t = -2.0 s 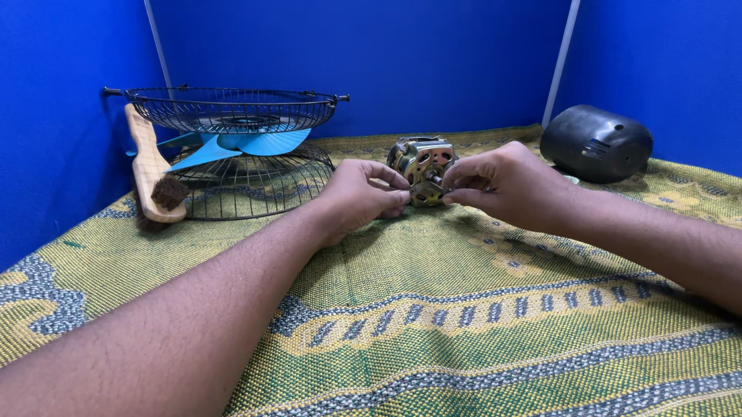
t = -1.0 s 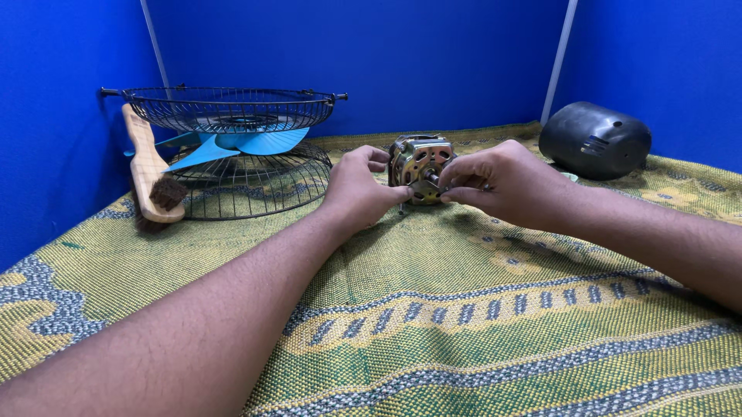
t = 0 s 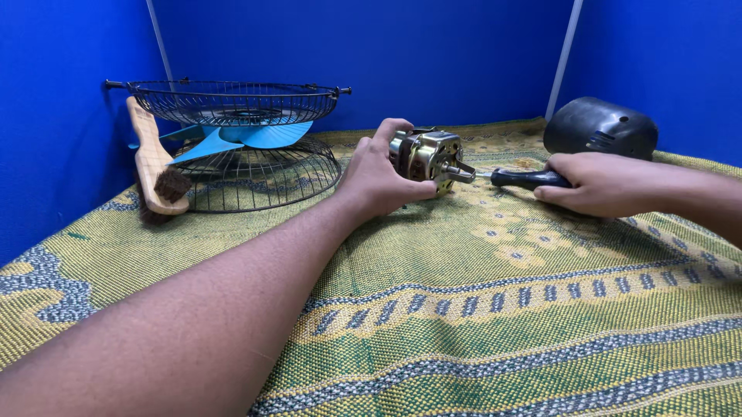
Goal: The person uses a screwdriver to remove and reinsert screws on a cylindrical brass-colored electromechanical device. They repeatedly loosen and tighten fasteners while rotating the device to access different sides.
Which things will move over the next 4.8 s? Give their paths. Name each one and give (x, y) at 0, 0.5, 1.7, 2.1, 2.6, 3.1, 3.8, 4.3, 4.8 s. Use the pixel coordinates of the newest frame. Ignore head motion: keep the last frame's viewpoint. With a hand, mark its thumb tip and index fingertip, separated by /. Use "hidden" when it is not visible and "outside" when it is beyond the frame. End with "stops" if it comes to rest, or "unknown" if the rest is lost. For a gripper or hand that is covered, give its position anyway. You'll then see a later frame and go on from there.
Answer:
brass-colored fan motor: (428, 162) (405, 151) stops
black-handled screwdriver: (516, 178) (518, 146) (520, 176) (518, 172) (512, 190) (513, 190) (517, 182) (514, 183) (509, 189)
left hand: (428, 197)/(406, 129) (414, 184)/(385, 126) (417, 183)/(392, 127) (417, 183)/(391, 126) (413, 186)/(389, 127) (411, 185)/(389, 128) (415, 188)/(393, 127) stops
right hand: (538, 194)/(558, 192) (547, 173)/(558, 158) (558, 198)/(560, 173) (554, 197)/(555, 163) (547, 217)/(556, 193) (544, 185)/(557, 201) (532, 197)/(543, 186) (533, 207)/(535, 179) (534, 215)/(534, 189)

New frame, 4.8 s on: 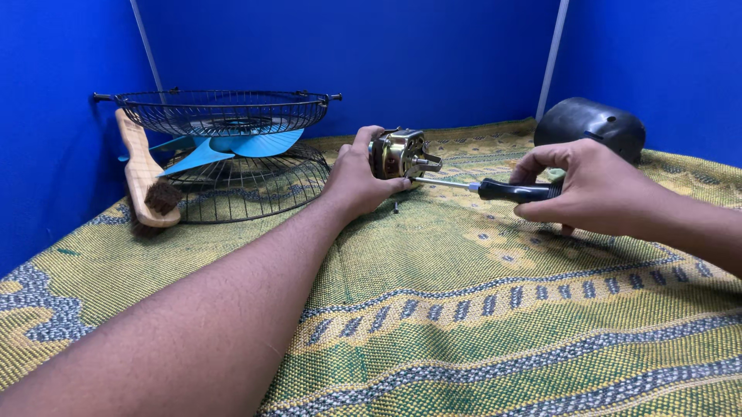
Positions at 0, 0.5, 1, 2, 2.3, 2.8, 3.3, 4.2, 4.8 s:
brass-colored fan motor: (400, 155) (400, 154) (394, 140) (400, 156) stops
black-handled screwdriver: (497, 190) (497, 192) (496, 196) (493, 187) (497, 174) (500, 175) (497, 180) (492, 194) (492, 194)
left hand: (408, 189)/(378, 129) (406, 186)/(378, 127) (439, 200)/(440, 177) (386, 194)/(364, 124) (400, 190)/(375, 126) stops
right hand: (523, 215)/(523, 190) (518, 215)/(509, 193) (508, 183)/(506, 213) (534, 222)/(532, 174) (532, 182)/(533, 166) (538, 194)/(537, 168) (525, 212)/(528, 176) (505, 216)/(509, 207) (502, 208)/(507, 200)

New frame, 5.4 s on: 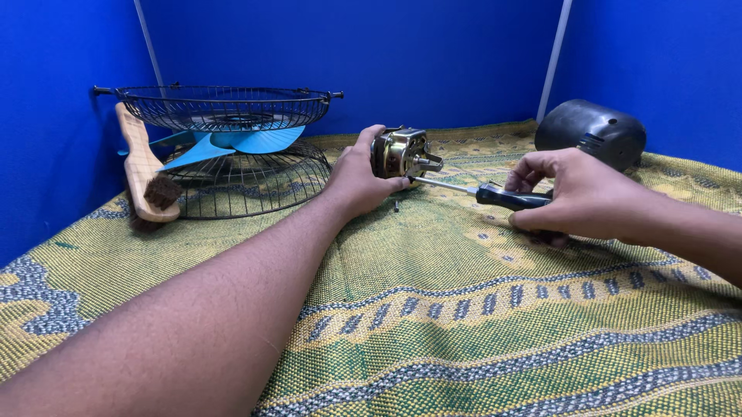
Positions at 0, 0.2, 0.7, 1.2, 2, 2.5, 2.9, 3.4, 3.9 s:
black-handled screwdriver: (495, 195) (495, 196) (511, 166) (501, 179) (499, 193) (495, 199) (495, 196) (534, 148) (517, 163)
left hand: (407, 187)/(379, 126) (406, 188)/(379, 126) (411, 187)/(378, 126) (408, 190)/(390, 132) (408, 188)/(395, 132) (408, 187)/(394, 131) (407, 189)/(393, 131) stops
right hand: (518, 224)/(515, 197) (503, 199)/(502, 197) (536, 188)/(543, 163) (526, 197)/(529, 170) (519, 196)/(520, 206) (503, 204)/(504, 216) (509, 195)/(504, 204) (553, 163)/(544, 162) (533, 183)/(531, 160)

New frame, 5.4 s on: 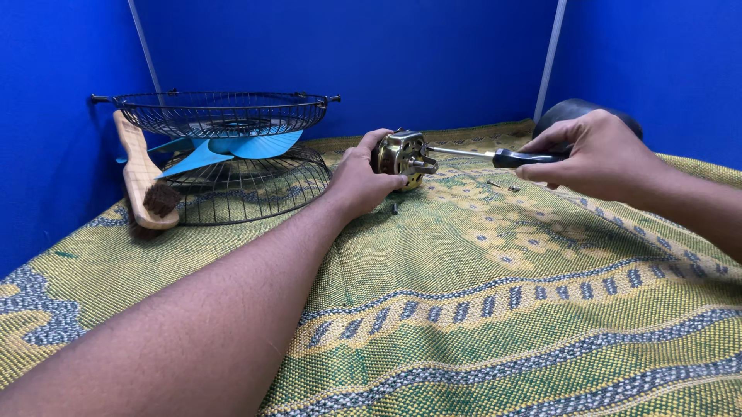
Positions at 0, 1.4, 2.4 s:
black-handled screwdriver: (512, 159) (514, 204) (514, 204)
black plastic motor cover: (583, 115) (583, 115) (463, 149)
left hand: (402, 185)/(388, 130) (406, 185)/(388, 129) (394, 170)/(369, 150)
right hand: (529, 175)/(532, 162) (513, 186)/(527, 168) (479, 187)/(490, 107)

